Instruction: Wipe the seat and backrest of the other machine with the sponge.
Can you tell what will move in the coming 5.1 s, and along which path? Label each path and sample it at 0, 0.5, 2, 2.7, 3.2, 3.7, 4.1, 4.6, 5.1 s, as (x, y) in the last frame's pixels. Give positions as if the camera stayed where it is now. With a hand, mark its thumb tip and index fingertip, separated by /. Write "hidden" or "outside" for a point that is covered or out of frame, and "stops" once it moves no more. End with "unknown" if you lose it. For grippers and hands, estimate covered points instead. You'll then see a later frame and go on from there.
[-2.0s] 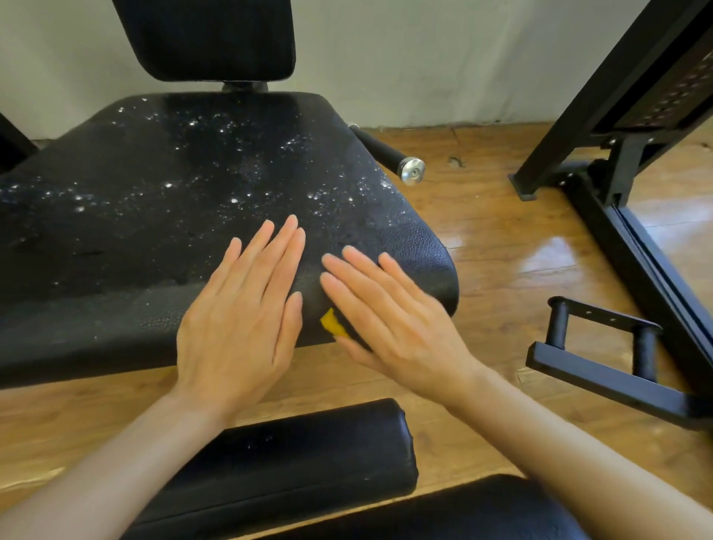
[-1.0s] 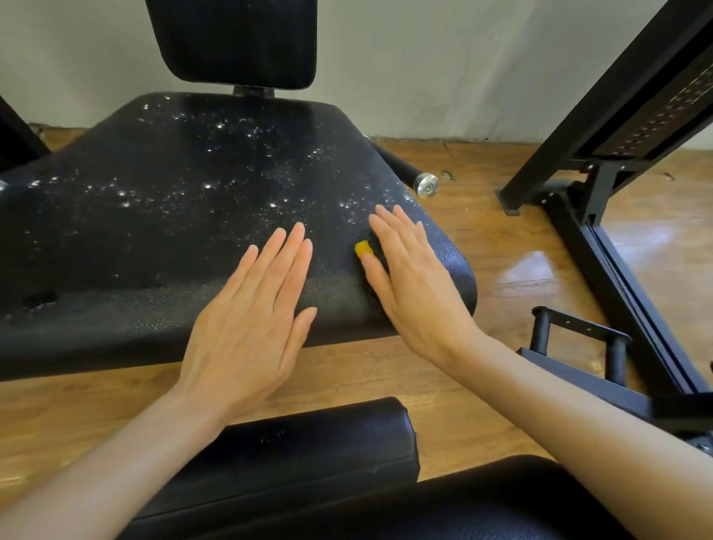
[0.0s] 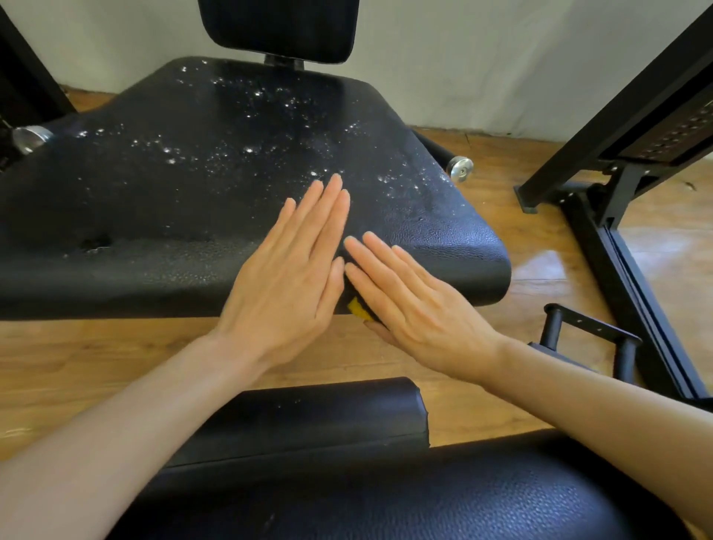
yellow and black sponge: (365, 307) (378, 319) (293, 236) (243, 284) (233, 285) (223, 286) (215, 229) (183, 302) (152, 256)
left hand: (341, 251)/(341, 187) (260, 257)/(273, 193) (213, 246)/(205, 182) (212, 244)/(207, 184) (140, 242)/(131, 178) (137, 238)/(133, 179) (138, 238)/(136, 180) (134, 238)/(133, 179) (50, 268)/(45, 203)
right hand: (369, 305)/(354, 251) (386, 308)/(358, 264) (284, 230)/(290, 194) (243, 295)/(235, 224) (293, 313)/(235, 289) (215, 282)/(212, 219) (194, 223)/(219, 168) (177, 297)/(178, 244) (129, 253)/(136, 202)

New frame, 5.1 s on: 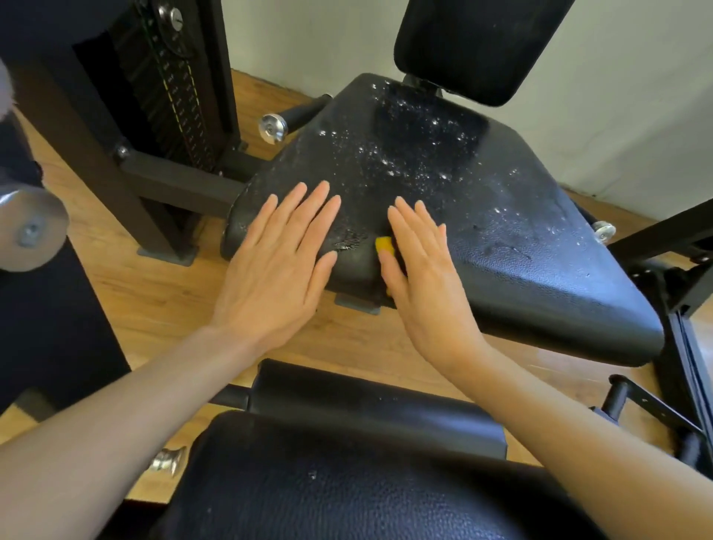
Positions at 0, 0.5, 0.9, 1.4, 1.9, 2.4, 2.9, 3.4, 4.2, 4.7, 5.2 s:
yellow and black sponge: (392, 253) (336, 222) (316, 241) (282, 277) (267, 219) (244, 183) (265, 238) (249, 185) (267, 166) (302, 183) (287, 167)
left hand: (330, 244)/(330, 192) (303, 241)/(297, 179) (269, 237)/(274, 178) (260, 233)/(273, 178) (224, 209)/(215, 156) (251, 290)/(213, 177) (165, 280)/(181, 203) (202, 222)/(201, 195) (258, 220)/(241, 147) (265, 225)/(254, 148) (276, 237)/(255, 146)
right hand: (383, 247)/(388, 206) (327, 224)/(336, 178) (308, 244)/(313, 197) (300, 266)/(271, 222) (255, 219)/(266, 167) (224, 176)/(235, 148) (250, 259)/(221, 242) (213, 164)/(230, 187) (254, 141)/(244, 143) (288, 155)/(285, 139) (276, 142)/(264, 139)

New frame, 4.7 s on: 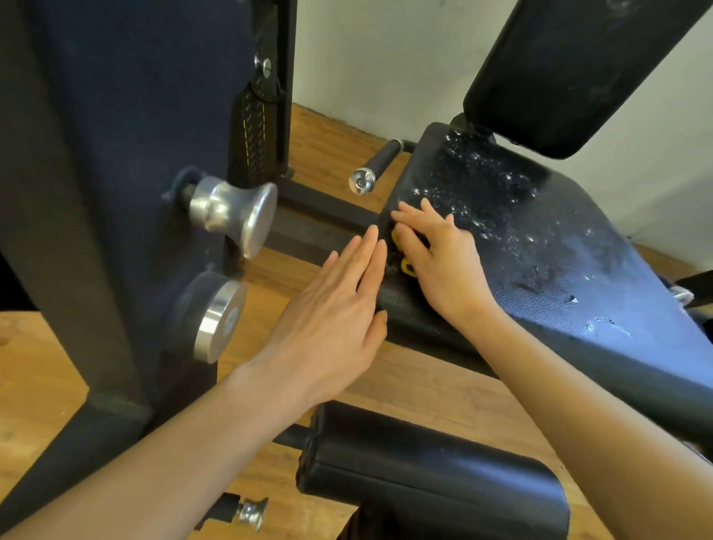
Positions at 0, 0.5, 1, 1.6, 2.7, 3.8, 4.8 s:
yellow and black sponge: (410, 248) (391, 229) (430, 238) (450, 290) (467, 256) (472, 273) (523, 278)
left hand: (390, 298)/(385, 222) (400, 310)/(389, 223) (407, 309)/(390, 227) (422, 295)/(412, 245) (444, 281)/(432, 252) (444, 278)/(436, 251) (501, 291)/(489, 267)
right hand: (403, 224)/(395, 204) (386, 207)/(370, 201) (428, 210)/(420, 191) (439, 255)/(429, 232) (466, 232)/(455, 218) (478, 243)/(463, 226) (524, 260)/(515, 240)

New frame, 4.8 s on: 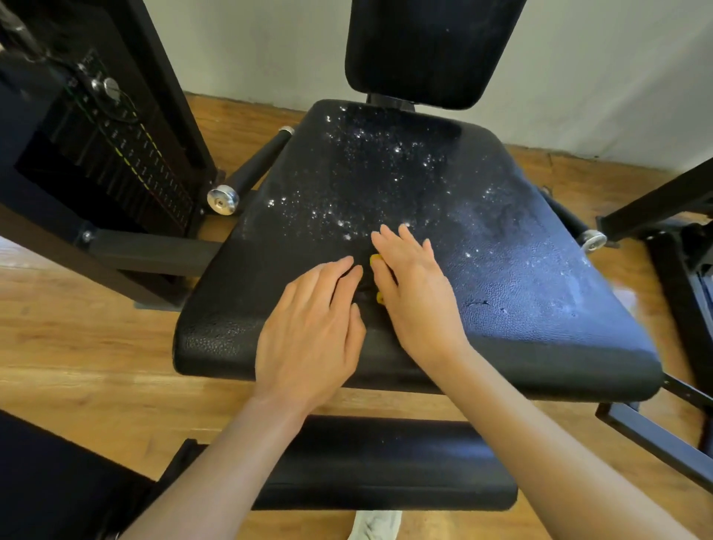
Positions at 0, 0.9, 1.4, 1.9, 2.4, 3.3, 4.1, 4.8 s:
yellow and black sponge: (387, 276) (416, 262) (427, 331) (439, 286) (471, 291) (444, 267) (486, 288) (487, 270)
left hand: (351, 303)/(351, 272) (352, 304)/(350, 267) (367, 308)/(350, 267) (369, 307)/(351, 267) (425, 304)/(426, 268) (428, 309)/(423, 273) (436, 313)/(428, 274) (437, 319)/(441, 282)
right hand: (381, 259)/(376, 235) (398, 256)/(404, 240) (415, 329)/(412, 298) (427, 277)/(430, 251) (461, 282)/(460, 262) (445, 266)/(445, 245) (481, 286)/(496, 261) (481, 266)/(486, 246)

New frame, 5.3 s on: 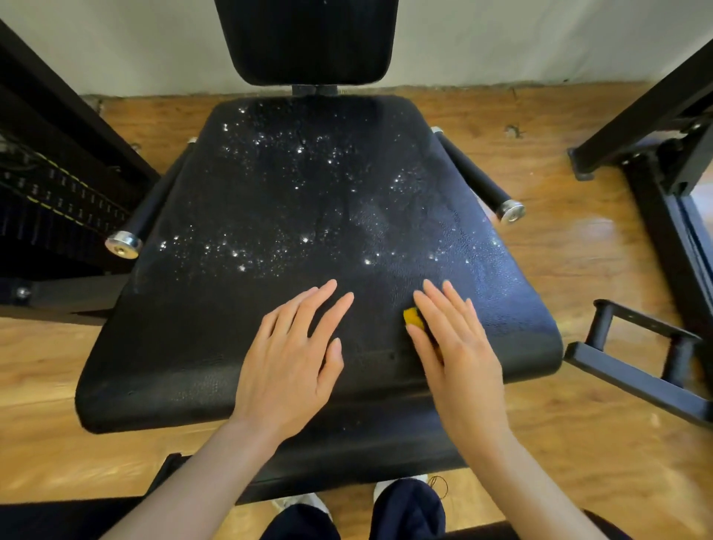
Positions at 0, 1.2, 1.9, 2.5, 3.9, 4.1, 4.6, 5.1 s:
yellow and black sponge: (423, 325) (448, 322) (473, 297) (464, 280) (481, 229) (507, 281) (474, 223) (511, 250)
left hand: (333, 337)/(340, 297) (363, 316)/(361, 284) (432, 317)/(436, 286) (440, 321)/(434, 282) (442, 332)/(438, 283) (440, 336)/(439, 285) stops
right hand: (410, 323)/(417, 295) (441, 319)/(443, 292) (470, 297)/(469, 270) (458, 274)/(457, 251) (476, 225)/(482, 203) (497, 279)/(500, 254) (468, 216)/(472, 200) (502, 226)/(499, 224)

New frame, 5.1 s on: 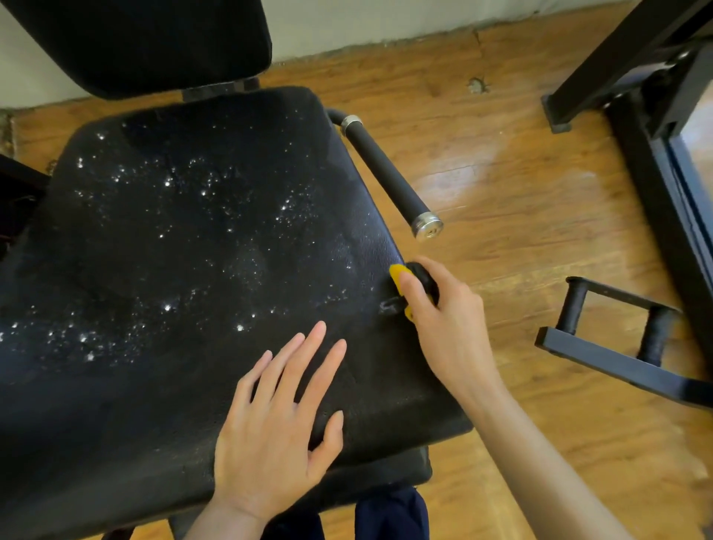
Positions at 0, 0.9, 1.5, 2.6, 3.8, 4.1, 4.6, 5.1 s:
yellow and black sponge: (413, 288) (341, 262) (354, 272) (299, 276) (262, 350) (218, 309) (266, 289) (224, 349)
left hand: (331, 410)/(332, 342) (333, 405)/(330, 343) (337, 403)/(323, 341) (244, 412)/(250, 353) (183, 427)/(192, 368) stops
right hand: (395, 266)/(404, 251) (344, 264)/(351, 236) (347, 269)/(354, 237) (291, 277)/(302, 242) (256, 362)/(264, 317) (208, 313)/(219, 273) (251, 286)/(269, 252) (208, 353)/(226, 310)

